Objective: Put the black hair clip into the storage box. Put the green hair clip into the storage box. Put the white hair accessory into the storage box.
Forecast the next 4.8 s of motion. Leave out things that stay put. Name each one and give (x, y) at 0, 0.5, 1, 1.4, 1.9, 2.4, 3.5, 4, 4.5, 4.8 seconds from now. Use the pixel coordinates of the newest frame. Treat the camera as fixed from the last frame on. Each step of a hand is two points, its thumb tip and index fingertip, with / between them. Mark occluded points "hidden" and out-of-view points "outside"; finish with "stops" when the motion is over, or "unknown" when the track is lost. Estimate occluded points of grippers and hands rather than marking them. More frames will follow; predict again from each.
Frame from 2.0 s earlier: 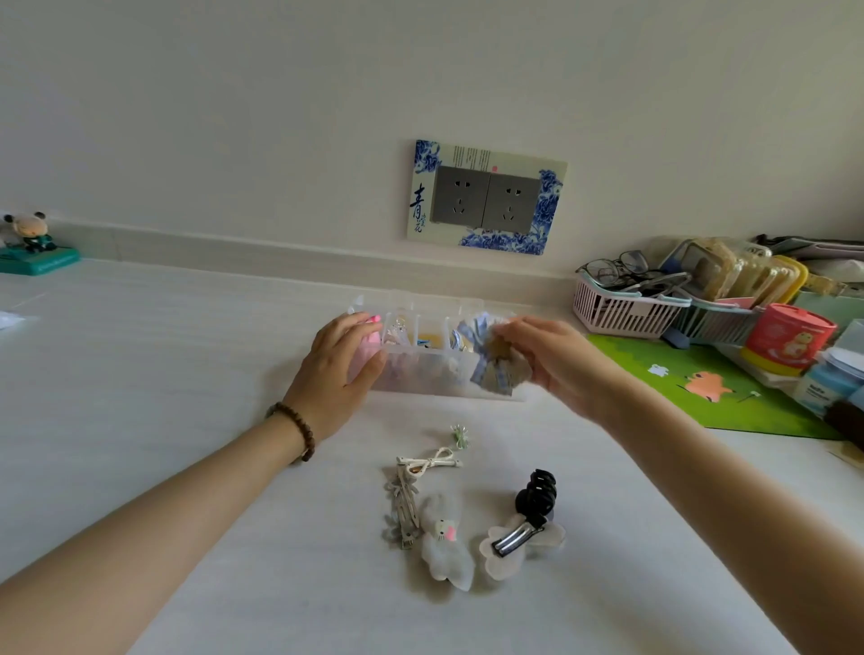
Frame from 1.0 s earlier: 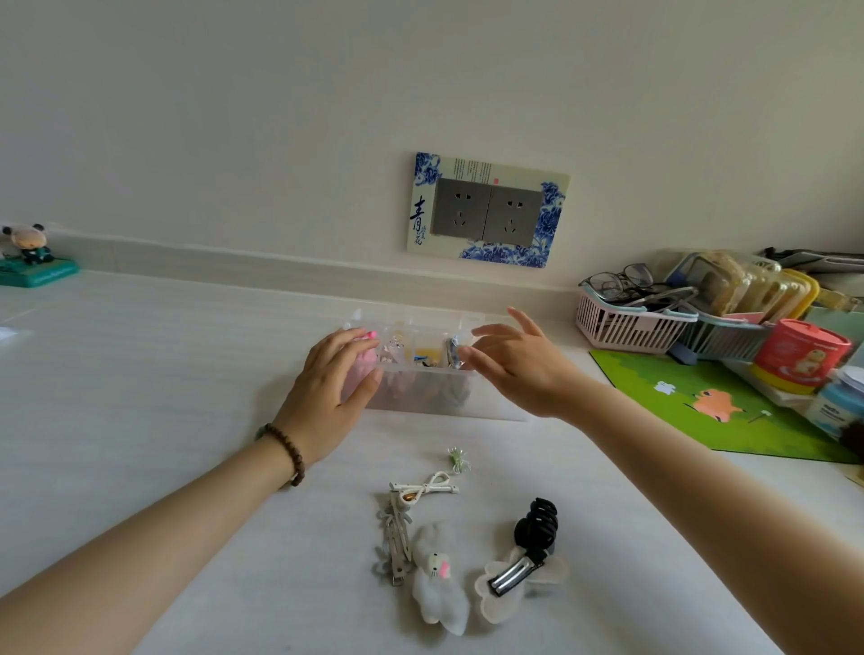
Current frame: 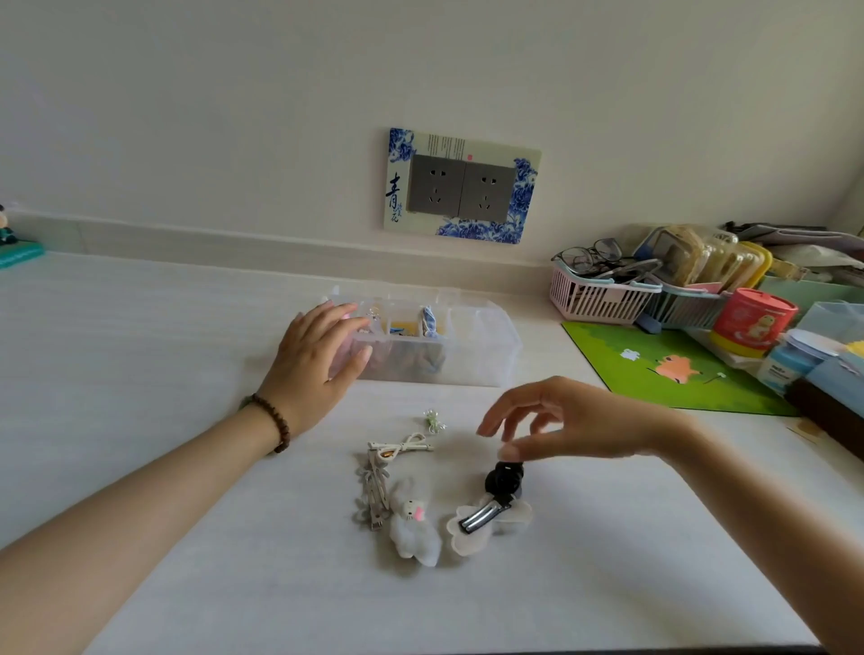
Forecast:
black hair clip: (505, 479) (485, 389) (406, 325) (401, 328) stops
small green hair clip: (432, 423) (432, 423) (432, 423) (432, 423) (432, 418) (407, 286) hidden hidden hidden hidden
white bow hair clip: (401, 447) (401, 447) (401, 447) (401, 447) (401, 447) (401, 447) (428, 411) stops
left hand: (368, 347)/(367, 323) (368, 348)/(367, 324) (364, 344)/(368, 318) (363, 342)/(367, 318) (362, 345)/(366, 321) (358, 344)/(366, 318) (357, 343)/(363, 322) (357, 348)/(363, 323) (365, 349)/(368, 323) (385, 379)/(392, 327)
right hand: (496, 451)/(479, 433) (490, 403)/(490, 376) (400, 324)/(404, 318) (403, 309)/(400, 325) (431, 423)/(422, 410) (402, 283)/(413, 280) (397, 432)/(399, 411) (396, 533)/(401, 480) (415, 540)/(419, 476) (409, 542)/(415, 478)

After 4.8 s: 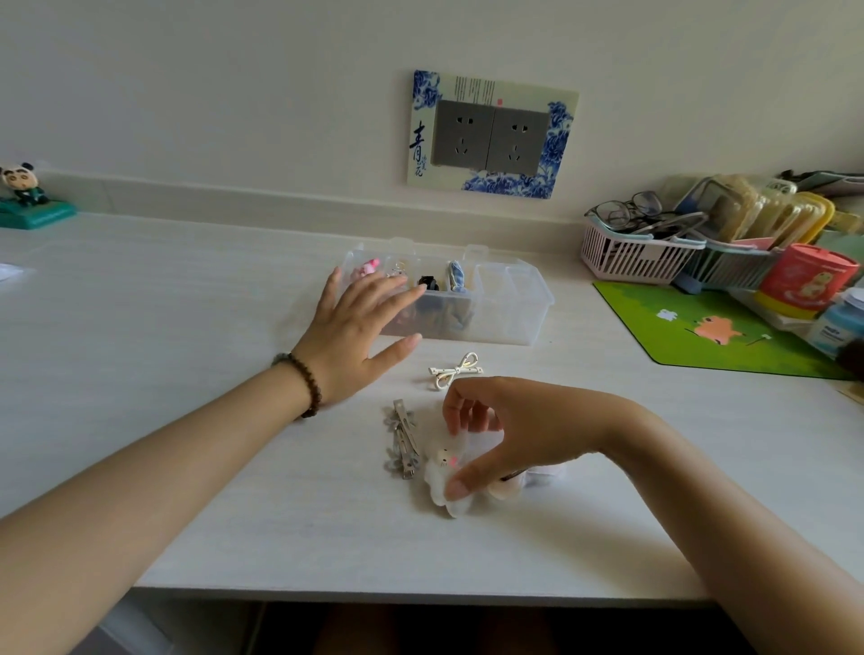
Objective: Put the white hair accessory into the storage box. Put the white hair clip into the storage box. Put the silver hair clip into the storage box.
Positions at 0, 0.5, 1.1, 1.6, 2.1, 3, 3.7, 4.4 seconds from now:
fluffy white animal hair accessory: (450, 470) (444, 399) (504, 259) (484, 293) stops
white flower hair clip with dark clasp: (520, 479) (520, 479) (520, 479) (520, 479) (507, 453) hidden hidden hidden
white bow hair clip: (456, 370) (456, 370) (456, 370) (456, 370) (456, 370) (456, 370) (454, 370) (503, 269)
left hand: (414, 332)/(420, 282) (417, 335)/(421, 283) (426, 293)/(421, 281) (439, 308)/(446, 286) (439, 309)/(447, 290) (439, 306)/(446, 287) (434, 305)/(443, 285) (428, 299)/(435, 287)
right hand: (442, 489)/(446, 430) (437, 412)/(440, 398) (500, 251)/(503, 261) (494, 346)/(492, 346) (509, 468)/(497, 447) (477, 270)/(492, 283) (459, 376)/(448, 359) (506, 244)/(499, 257)

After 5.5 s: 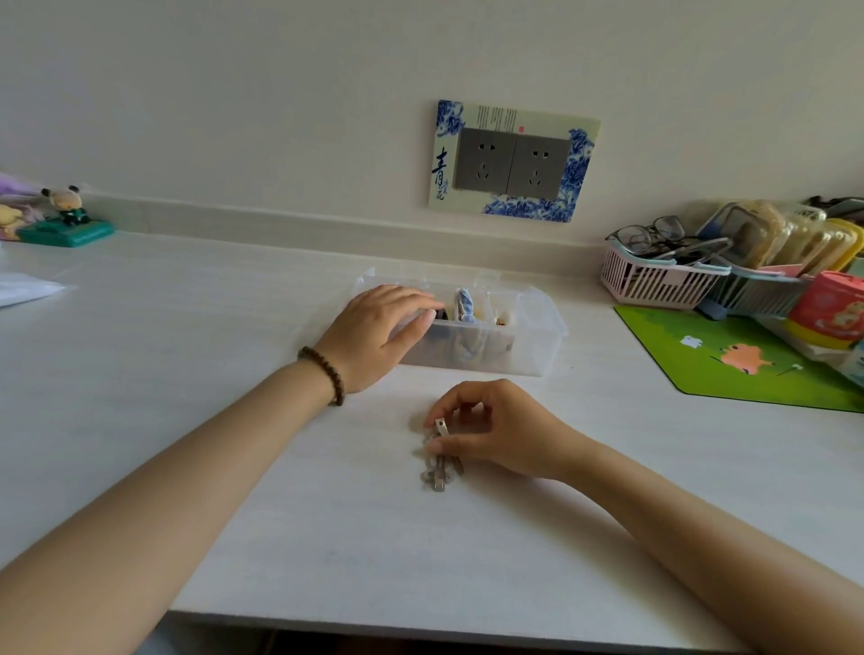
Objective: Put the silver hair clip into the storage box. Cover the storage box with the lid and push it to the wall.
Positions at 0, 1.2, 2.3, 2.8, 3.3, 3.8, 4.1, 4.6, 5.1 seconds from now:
long silver hair clip: (440, 455) (447, 455) (500, 313) (500, 313) (500, 313) (500, 313) (500, 313) hidden hidden
clear lid with yellow handle: hidden hidden hidden hidden hidden (458, 245) (457, 284) (452, 298) (460, 288)
left hand: (431, 313)/(443, 305) (434, 323)/(446, 309) (447, 328)/(454, 304) (495, 315)/(483, 310) (398, 245)/(380, 243) (362, 200)/(372, 213) (374, 250)/(383, 260) (382, 286)/(360, 262) (428, 322)/(435, 281)
right hand: (426, 446)/(427, 426) (452, 430)/(444, 415) (504, 277)/(505, 287) (548, 273)/(537, 292) (529, 270)/(540, 276) (560, 218)/(543, 232) (540, 267)/(533, 293) (529, 304)/(550, 281) (513, 349)/(503, 297)

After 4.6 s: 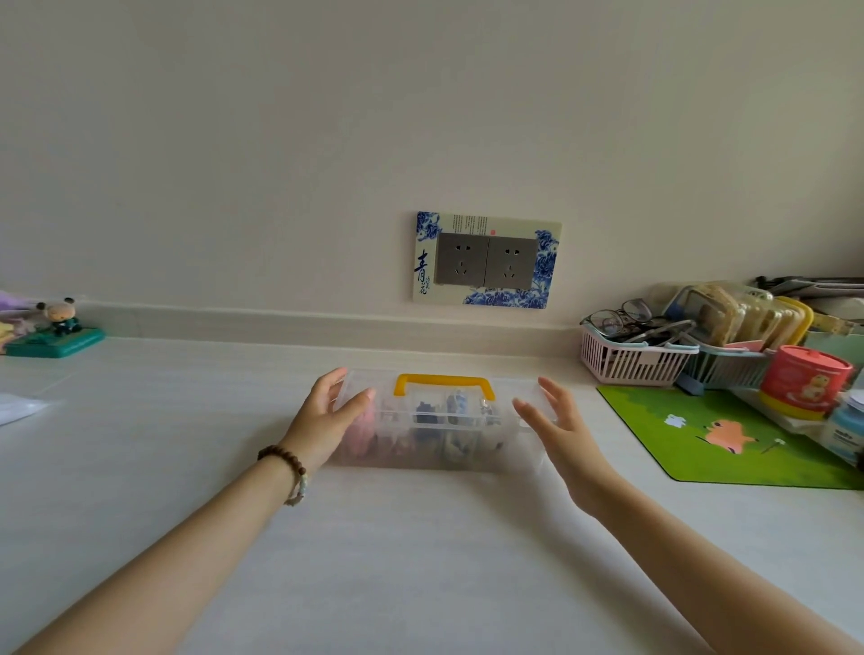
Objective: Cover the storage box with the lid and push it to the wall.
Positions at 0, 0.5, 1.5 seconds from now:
clear plastic storage box: (439, 434) (444, 429) (525, 352)
clear lid with yellow handle: (440, 397) (447, 393) (524, 331)
left hand: (371, 390)/(349, 364) (418, 431)/(423, 384) (514, 349)/(508, 327)
right hand: (515, 400)/(533, 374) (502, 453)/(489, 400) (557, 366)/(558, 330)

